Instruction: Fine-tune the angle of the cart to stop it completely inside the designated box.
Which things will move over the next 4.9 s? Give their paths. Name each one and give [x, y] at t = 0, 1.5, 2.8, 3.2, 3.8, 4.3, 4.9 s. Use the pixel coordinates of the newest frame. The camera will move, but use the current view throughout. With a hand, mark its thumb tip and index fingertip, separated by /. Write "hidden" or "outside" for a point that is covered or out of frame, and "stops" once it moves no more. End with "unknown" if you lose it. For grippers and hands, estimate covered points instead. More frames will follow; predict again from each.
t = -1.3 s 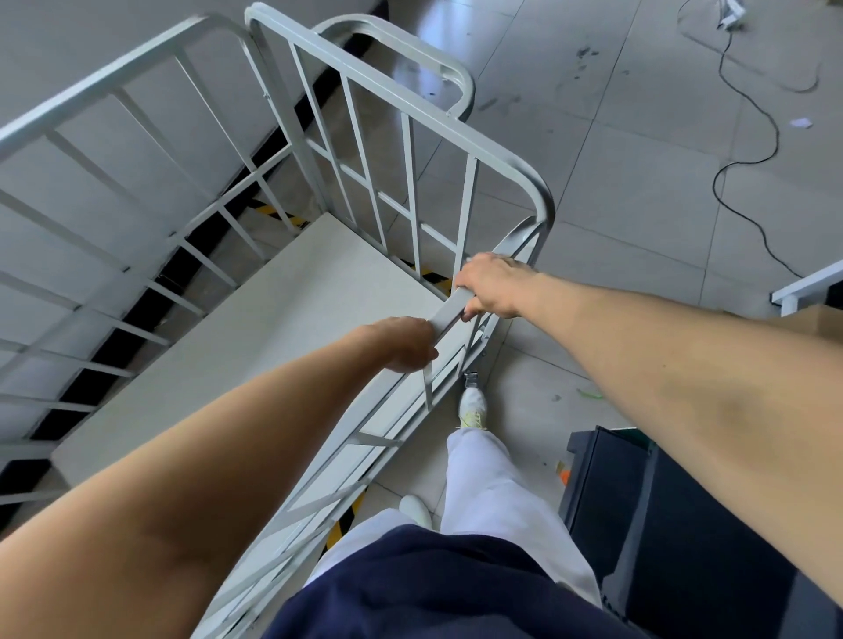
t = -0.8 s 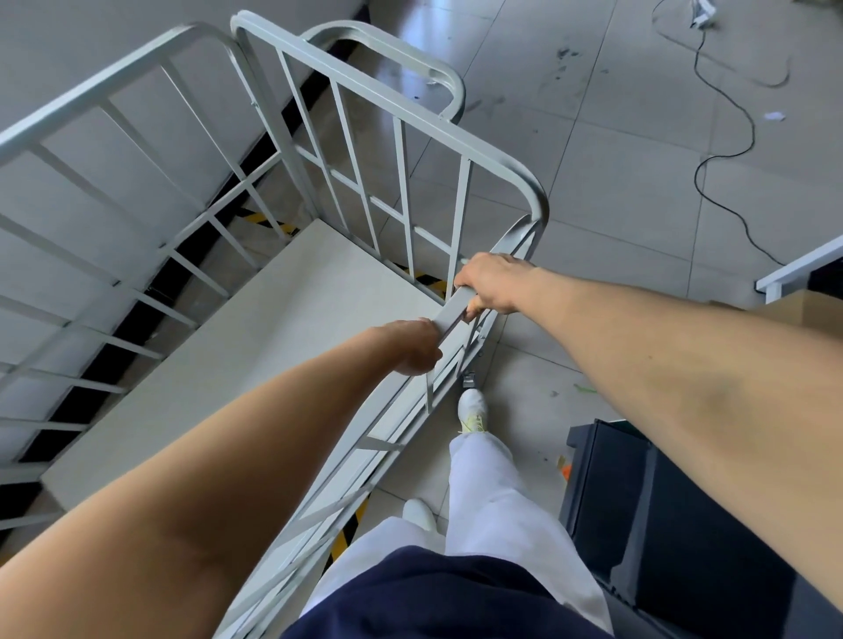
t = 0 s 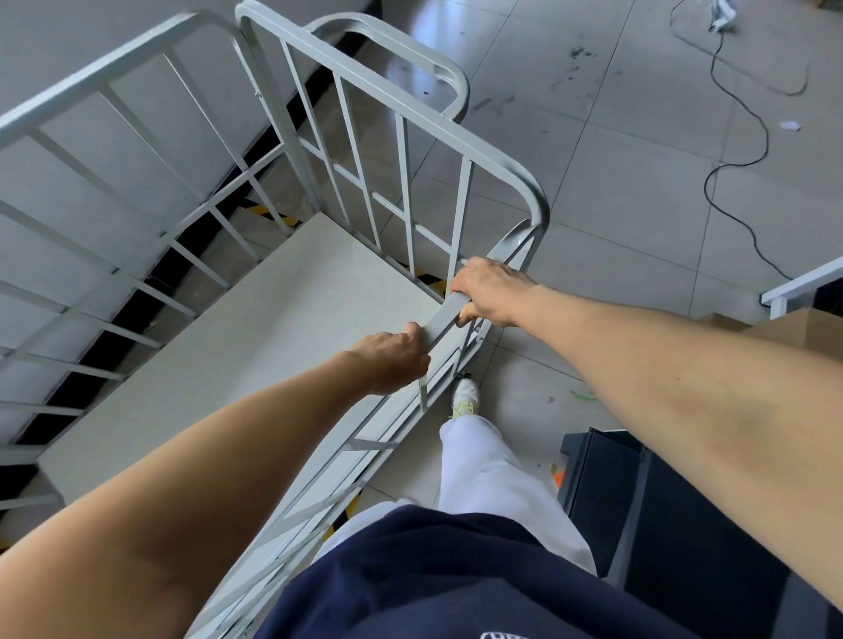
white metal cage cart: [263, 316] [267, 283] [267, 283] [267, 283] [267, 283] [274, 262] [266, 271]
left hand: [426, 351]/[405, 345] [463, 148]/[444, 162] [436, 104]/[423, 130] [435, 72]/[429, 102] [455, 51]/[450, 76] [449, 41]/[447, 66] [437, 62]/[436, 80]
right hand: [454, 324]/[464, 307] [478, 139]/[467, 134] [427, 107]/[404, 118] [422, 79]/[398, 99] [443, 37]/[421, 57] [431, 28]/[417, 47] [404, 39]/[402, 57]

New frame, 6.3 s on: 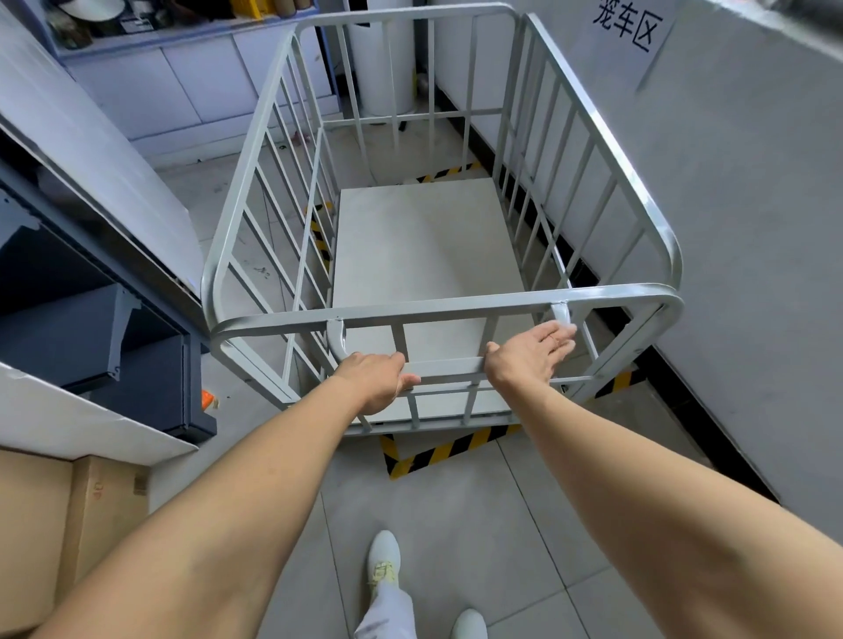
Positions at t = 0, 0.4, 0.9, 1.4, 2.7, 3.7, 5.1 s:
white metal cage cart: [432, 237] [432, 237] [448, 231] [461, 224] [447, 224] [443, 226] [458, 222]
left hand: [418, 371]/[392, 371] [422, 373]/[395, 365] [481, 359]/[452, 354] [535, 328]/[507, 327] [307, 261]/[319, 251] [309, 255]/[311, 239] [369, 249]/[377, 244]
right hand: [498, 345]/[565, 325] [532, 363]/[576, 331] [586, 342]/[623, 305] [630, 304]/[663, 268] [379, 274]/[382, 277] [427, 299]/[471, 296] [367, 250]/[380, 273]

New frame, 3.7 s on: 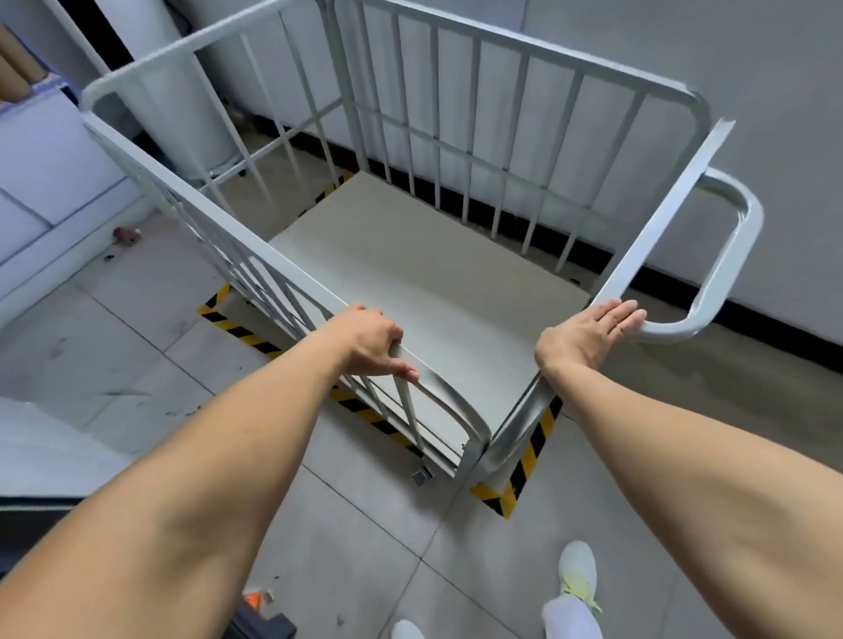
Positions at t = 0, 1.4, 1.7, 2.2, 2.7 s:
white metal cage cart: [421, 250] [447, 227] [440, 226] [439, 235] [432, 235]
left hand: [420, 374]/[385, 351] [479, 322]/[465, 311] [484, 321]/[466, 313] [470, 306]/[435, 293] [469, 307]/[436, 290]
right hand: [575, 338]/[623, 307] [488, 325]/[506, 342] [492, 329]/[511, 334] [503, 328]/[522, 332] [503, 330]/[522, 334]

